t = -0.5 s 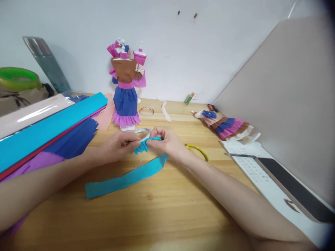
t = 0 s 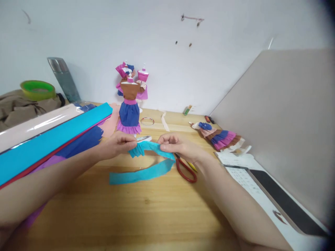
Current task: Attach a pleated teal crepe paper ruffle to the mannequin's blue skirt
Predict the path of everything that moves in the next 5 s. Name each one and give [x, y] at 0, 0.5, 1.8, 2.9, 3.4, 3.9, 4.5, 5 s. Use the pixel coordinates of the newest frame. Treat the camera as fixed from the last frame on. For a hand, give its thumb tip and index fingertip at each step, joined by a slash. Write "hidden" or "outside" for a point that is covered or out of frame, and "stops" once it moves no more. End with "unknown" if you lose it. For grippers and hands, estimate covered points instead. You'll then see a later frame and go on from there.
teal crepe paper strip: [156, 148] [157, 149] [145, 149] [149, 155] [144, 155] [146, 155] [144, 156] [144, 157]
thin white tape roll: [143, 139] [138, 142] [137, 143] [144, 145] stops
left hand: [142, 145]/[138, 155] [135, 146]/[134, 156] [136, 148]/[125, 153] [142, 152]/[140, 159] [141, 151]/[134, 159] [140, 150]/[135, 159] [139, 150]/[132, 159] [140, 152]/[132, 160]
right hand: [158, 149]/[160, 150] [184, 150]/[172, 150] [145, 147]/[146, 146] [154, 159]/[152, 160] [146, 152]/[153, 158] [144, 153]/[151, 157] [148, 154]/[149, 158] [146, 155]/[150, 158]

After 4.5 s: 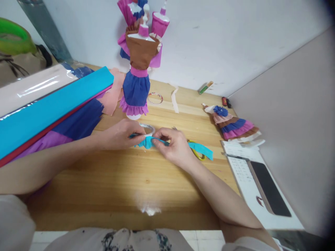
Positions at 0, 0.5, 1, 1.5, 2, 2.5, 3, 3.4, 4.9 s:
left hand: [144, 136]/[135, 144] [145, 138]/[135, 145] [147, 140]/[139, 149] [145, 138]/[142, 144] [147, 138]/[139, 145] [149, 140]/[137, 146] [146, 140]/[140, 147] [145, 138]/[142, 144] [146, 137]/[139, 143]
right hand: [153, 140]/[154, 144] [151, 141]/[155, 144] [148, 139]/[160, 142] [155, 139]/[158, 143] [153, 141]/[153, 143] [152, 141]/[159, 143] [153, 139]/[160, 142] [153, 141]/[157, 143] [155, 138]/[160, 141]

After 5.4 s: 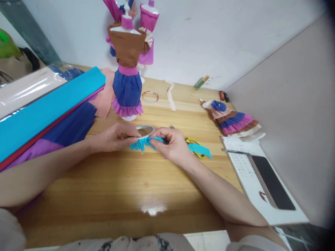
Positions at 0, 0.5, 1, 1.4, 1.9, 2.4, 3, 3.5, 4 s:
teal crepe paper strip: [146, 142] [147, 142] [146, 144] [152, 144] [148, 145] [146, 140] [144, 138] [147, 135] [146, 150]
thin white tape roll: [145, 131] [146, 131] [145, 133] [149, 133] [146, 137] [141, 131] [142, 129] [147, 127] [147, 139]
left hand: [141, 141]/[136, 147] [143, 143]/[141, 149] [143, 147]/[140, 153] [144, 144]/[143, 152] [143, 145]/[141, 151] [133, 120]/[141, 135] [153, 154]/[148, 152] [150, 153]/[142, 161] [147, 143]/[138, 155]
right hand: [149, 141]/[149, 143] [150, 139]/[157, 141] [152, 140]/[159, 142] [153, 138]/[160, 141] [151, 144]/[152, 140] [149, 139]/[151, 140] [146, 139]/[151, 139] [149, 135]/[153, 136] [151, 144]/[150, 145]

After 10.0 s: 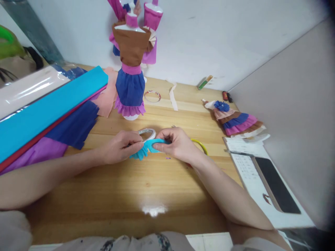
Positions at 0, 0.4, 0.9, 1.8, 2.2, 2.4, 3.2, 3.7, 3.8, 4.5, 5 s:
teal crepe paper strip: [148, 146] [148, 148] [147, 148] [149, 150] [151, 147] [150, 148] [149, 149] [147, 150] [146, 151] [152, 150] [160, 128]
thin white tape roll: [145, 135] [144, 136] [145, 135] [144, 136] [144, 135] [145, 135] [145, 136] [144, 137] [146, 138] [147, 142] [155, 117]
left hand: [145, 144]/[135, 156] [146, 147]/[138, 158] [148, 146]/[137, 157] [148, 150]/[138, 159] [148, 148]/[138, 158] [148, 147]/[138, 157] [148, 150]/[137, 159] [148, 153]/[132, 158] [147, 152]/[132, 157] [133, 146]/[153, 142] [152, 147]/[150, 144]
right hand: [151, 147]/[157, 147] [152, 147]/[154, 149] [152, 146]/[153, 148] [153, 146]/[159, 146] [157, 144]/[159, 147] [156, 145]/[158, 149] [153, 144]/[158, 146] [150, 147]/[147, 140] [149, 148]/[149, 143] [156, 147]/[160, 144] [163, 127]/[164, 129]

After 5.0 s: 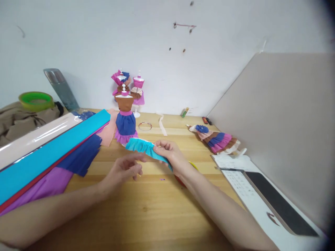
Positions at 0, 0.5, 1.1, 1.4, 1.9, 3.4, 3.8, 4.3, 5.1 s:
teal crepe paper strip: [149, 149] [141, 156] [140, 159] [139, 159] [140, 157] [140, 160] [139, 164] [138, 164] [134, 175]
thin white tape roll: [145, 141] [138, 147] [137, 149] [135, 151] [137, 149] [136, 152] [135, 154] [134, 157] [138, 166]
left hand: [144, 164]/[144, 164] [141, 160]/[138, 165] [141, 161]/[137, 166] [139, 157]/[136, 163] [134, 154]/[134, 158] [131, 154]/[134, 156] [131, 157]/[129, 162] [129, 158]/[128, 165] [134, 169]/[123, 170]
right hand: [149, 147]/[153, 150] [142, 154]/[145, 156] [141, 157]/[144, 158] [139, 158]/[144, 158] [140, 156]/[145, 157] [140, 157]/[144, 158] [138, 161]/[143, 160] [138, 161]/[142, 161] [134, 171]/[135, 169]

